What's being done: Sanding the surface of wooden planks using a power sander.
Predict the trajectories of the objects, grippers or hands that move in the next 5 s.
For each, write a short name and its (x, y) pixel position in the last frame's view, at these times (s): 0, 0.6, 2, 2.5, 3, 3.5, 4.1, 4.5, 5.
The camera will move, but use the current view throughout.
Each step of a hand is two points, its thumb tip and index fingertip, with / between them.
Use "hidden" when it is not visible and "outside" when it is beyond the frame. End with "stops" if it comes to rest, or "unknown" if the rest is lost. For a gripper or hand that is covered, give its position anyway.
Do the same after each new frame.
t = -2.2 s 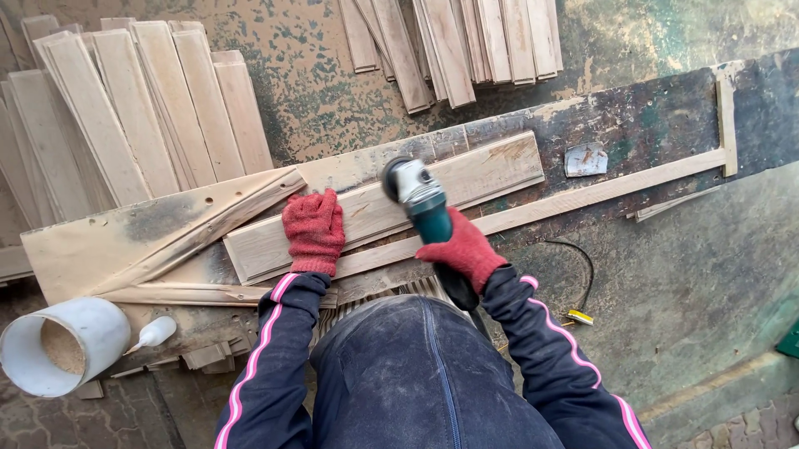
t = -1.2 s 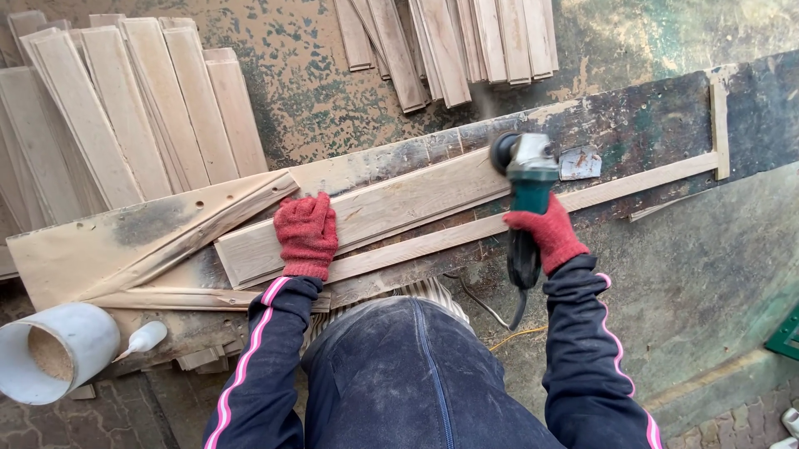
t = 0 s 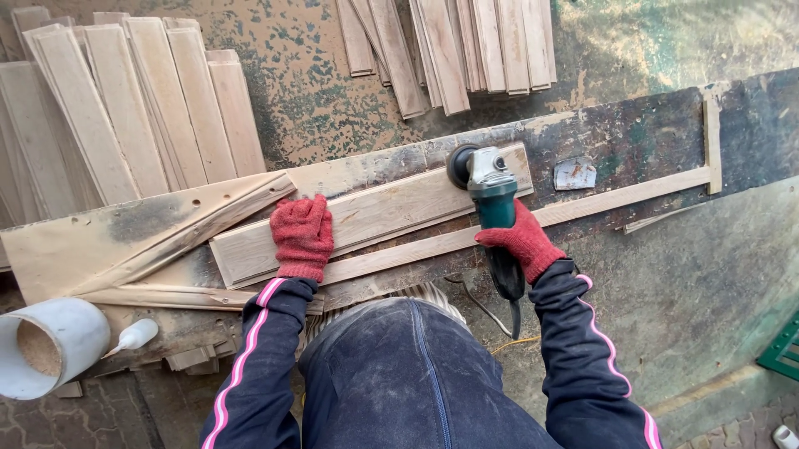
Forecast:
teal and silver power sander: (494, 206) (483, 229) (443, 219) (508, 184) (428, 214) (407, 221) (404, 225) (437, 198) (460, 192)
wide light wooden plank: (371, 213) (369, 212) (373, 203) (369, 207) (374, 207) (380, 207) (379, 204) (383, 196) (378, 199)
left hand: (328, 211)/(325, 198) (325, 209)/(322, 196) (326, 207)/(321, 192) (327, 206)/(322, 190) (327, 208)/(323, 193) (328, 218)/(319, 201) (314, 228)/(307, 202) (313, 223)/(306, 196) (309, 224)/(303, 197)
right hand: (469, 241)/(488, 210) (458, 265)/(478, 234) (418, 262)/(438, 223) (479, 209)/(502, 189) (402, 255)/(424, 216) (392, 265)/(411, 221) (383, 269)/(405, 230) (406, 236)/(431, 203) (428, 223)/(453, 198)

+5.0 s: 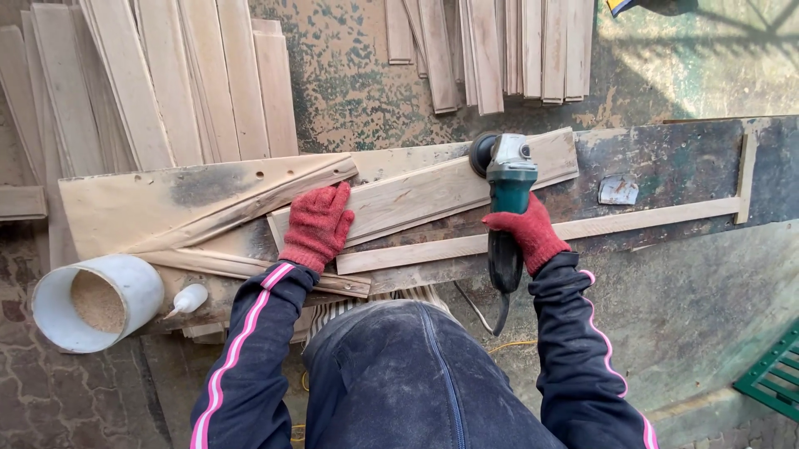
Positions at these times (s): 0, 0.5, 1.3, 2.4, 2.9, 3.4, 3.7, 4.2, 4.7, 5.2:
teal and silver power sander: (508, 195) (433, 209) (451, 213) (447, 211) (506, 182) (472, 224) (529, 201) (432, 231) (417, 224) (424, 220)
wide light wooden plank: (424, 193) (424, 186) (418, 185) (427, 182) (429, 181) (434, 174) (428, 177) (430, 176) (423, 181) (423, 180)
left hand: (353, 212)/(350, 184) (345, 208)/(341, 202) (345, 207)/(341, 203) (347, 207)/(342, 205) (350, 207)/(345, 204) (350, 206)/(345, 204) (352, 206)/(346, 203) (348, 205)/(342, 203) (343, 208)/(338, 205) (335, 211)/(333, 211)
right hand: (475, 222)/(497, 200) (405, 247)/(428, 211) (414, 248)/(443, 216) (415, 248)/(440, 215) (474, 209)/(496, 187) (444, 259)/(467, 224) (494, 227)/(518, 205) (411, 274)/(434, 236) (398, 269)/(420, 228) (400, 266)/(423, 227)

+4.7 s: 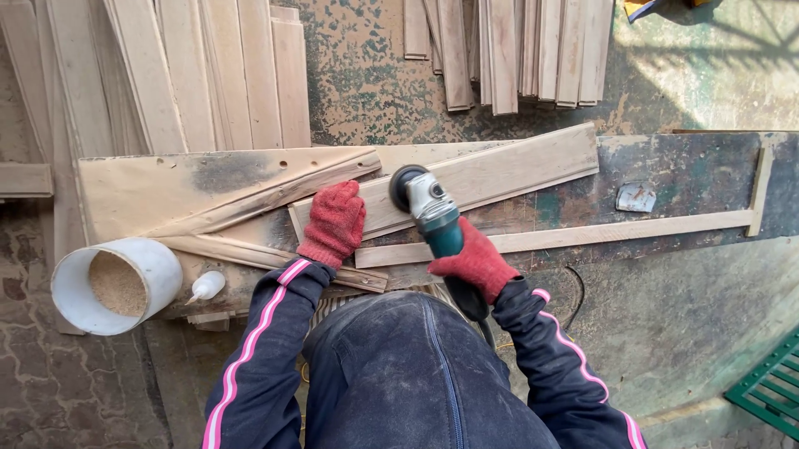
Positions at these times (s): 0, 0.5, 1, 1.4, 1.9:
teal and silver power sander: (439, 227) (446, 224) (429, 234) (439, 232) (496, 207)
right hand: (419, 271)/(440, 231) (421, 268)/(443, 230) (408, 279)/(431, 240) (414, 275)/(441, 238) (455, 236)/(483, 211)

